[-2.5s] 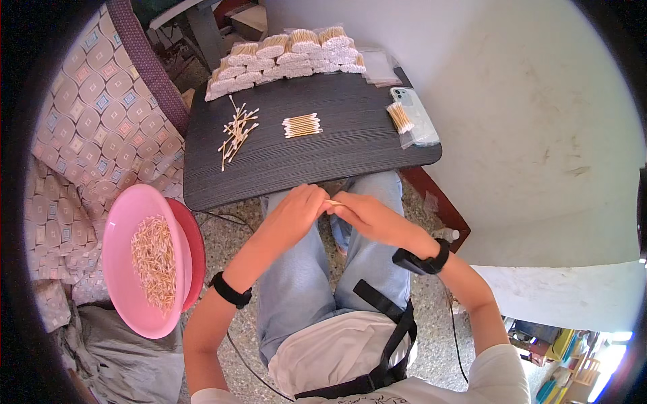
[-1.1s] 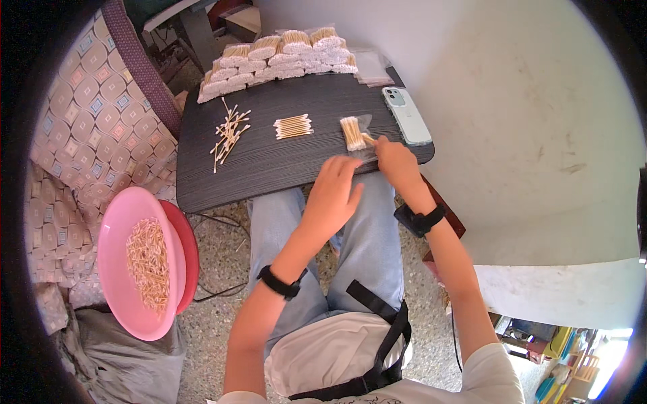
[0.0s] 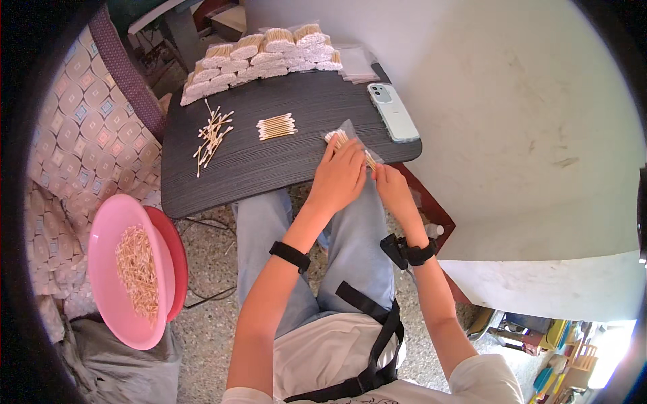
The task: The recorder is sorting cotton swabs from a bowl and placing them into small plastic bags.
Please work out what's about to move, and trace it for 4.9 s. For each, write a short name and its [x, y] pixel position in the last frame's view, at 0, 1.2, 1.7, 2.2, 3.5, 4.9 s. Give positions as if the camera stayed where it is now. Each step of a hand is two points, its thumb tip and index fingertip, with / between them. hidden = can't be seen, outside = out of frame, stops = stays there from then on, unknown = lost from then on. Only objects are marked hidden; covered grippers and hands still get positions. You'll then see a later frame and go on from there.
small bunch of cotton swabs: [277, 128] [277, 128] [277, 128] [277, 128] [277, 128] [280, 148]
left hand: [361, 163]/[360, 160] [370, 161]/[362, 145] [359, 152]/[360, 144] [353, 152]/[352, 140] [308, 158]/[300, 127] [272, 156]/[276, 146]
right hand: [378, 163]/[375, 176] [373, 152]/[375, 150] [375, 160]/[378, 160] [370, 164]/[373, 165] [373, 160]/[377, 134] [294, 151]/[290, 146]

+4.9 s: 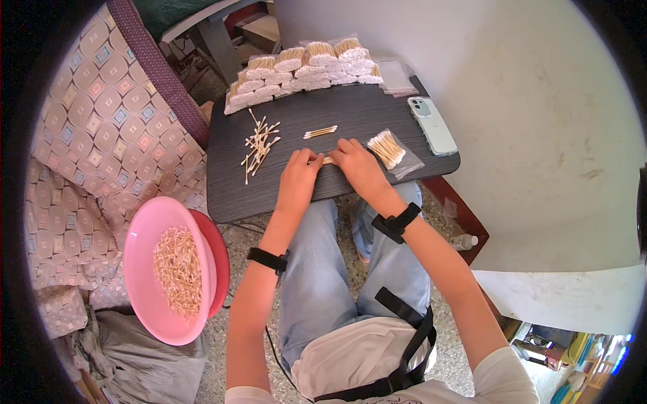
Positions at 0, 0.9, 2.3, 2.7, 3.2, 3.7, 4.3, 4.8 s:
small bunch of cotton swabs: [327, 160] [349, 213] [413, 181] [413, 174] [416, 174] [411, 167] [407, 166] [405, 165]
left hand: [318, 166]/[322, 156] [336, 217]/[330, 213] [397, 170]/[392, 168] [397, 176]/[394, 173] [408, 166]/[405, 155] [410, 175]/[403, 156] [400, 165]/[399, 151] [400, 164]/[399, 150]
right hand: [339, 162]/[336, 157] [357, 218]/[354, 213] [420, 188]/[416, 200] [419, 179]/[419, 188] [421, 179]/[417, 190] [417, 173]/[411, 189] [411, 177]/[414, 184] [414, 173]/[417, 175]

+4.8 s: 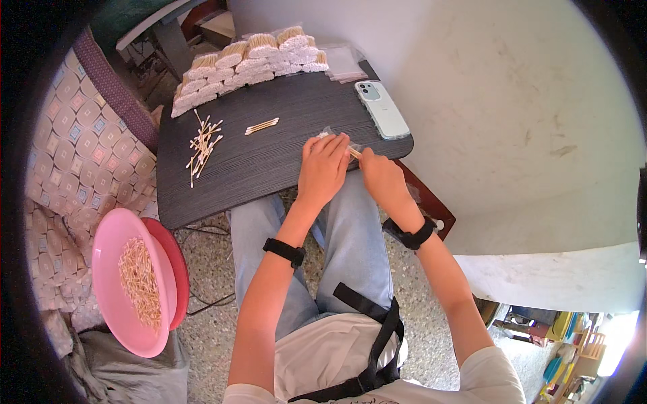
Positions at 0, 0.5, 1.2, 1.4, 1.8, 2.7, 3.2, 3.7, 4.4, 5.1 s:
small bunch of cotton swabs: [262, 125] [262, 125] [262, 125] [262, 125] [262, 125] [262, 125] [263, 126] [273, 160] [324, 210] [364, 173]
left hand: [348, 152]/[346, 138] [351, 153]/[354, 136] [350, 155]/[353, 140] [349, 157]/[349, 140] [350, 157]/[346, 146] [329, 172]/[320, 131] [259, 150]/[253, 127] [264, 165]/[266, 159] [310, 210]/[311, 200] [346, 178]/[344, 176]
right hand: [364, 160]/[369, 162] [356, 153]/[360, 149] [359, 154]/[362, 151] [354, 150]/[355, 148] [356, 156]/[356, 151] [364, 169]/[364, 141] [279, 145]/[270, 117] [287, 160]/[281, 152] [340, 212]/[337, 210] [371, 185]/[360, 190]

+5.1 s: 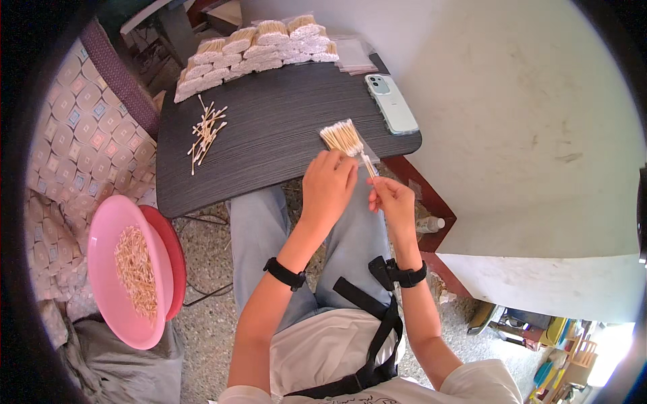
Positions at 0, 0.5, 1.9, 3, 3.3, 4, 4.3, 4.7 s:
left hand: [352, 172]/[349, 169] [356, 169]/[355, 164] [350, 164]/[349, 163] [363, 162]/[364, 149] [361, 162]/[364, 145] [351, 166]/[352, 137] [352, 161]/[347, 133] [346, 162]/[340, 144]
right hand: [376, 179]/[365, 184] [377, 169]/[364, 173] [363, 162]/[366, 157] [377, 175]/[378, 176] [374, 178]/[376, 180] [366, 171]/[366, 147] [368, 174]/[366, 155] [366, 174]/[369, 154]

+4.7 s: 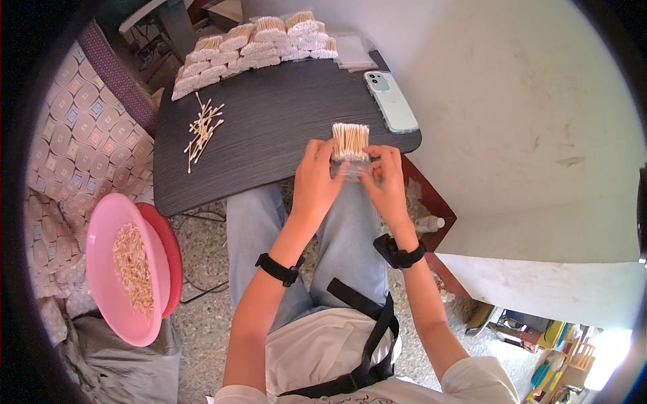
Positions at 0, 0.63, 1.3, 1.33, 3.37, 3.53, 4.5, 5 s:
right hand: [363, 173]/[367, 152] [357, 157]/[358, 148] [353, 154]/[353, 146] [353, 156]/[352, 147] [360, 169]/[356, 143] [360, 167]/[357, 142] [348, 164]/[347, 150] [348, 165]/[342, 147]

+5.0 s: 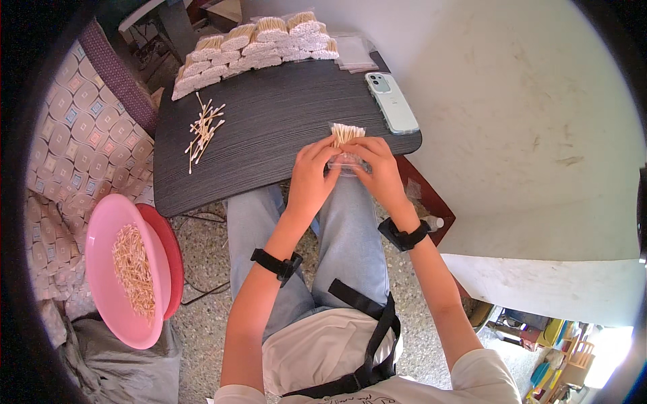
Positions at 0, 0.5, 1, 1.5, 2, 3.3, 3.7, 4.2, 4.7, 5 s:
small clear plastic bag of cotton swabs: [347, 143] [347, 145] [347, 143] [345, 143] [345, 145] [345, 145] [344, 140] [341, 144] [324, 173] [320, 176]
left hand: [339, 162]/[338, 149] [334, 162]/[335, 142] [334, 162]/[337, 141] [334, 165]/[338, 141] [336, 162]/[333, 147] [338, 164]/[334, 142] [352, 168]/[351, 141] [333, 145]/[325, 118] [318, 147]/[321, 149] [306, 148]/[311, 158]
right hand: [351, 165]/[345, 147] [347, 162]/[347, 145] [344, 164]/[349, 150] [344, 160]/[352, 150] [348, 162]/[350, 154] [355, 158]/[355, 139] [351, 178]/[352, 139] [350, 159]/[360, 139] [333, 168]/[329, 156] [326, 163]/[326, 161]

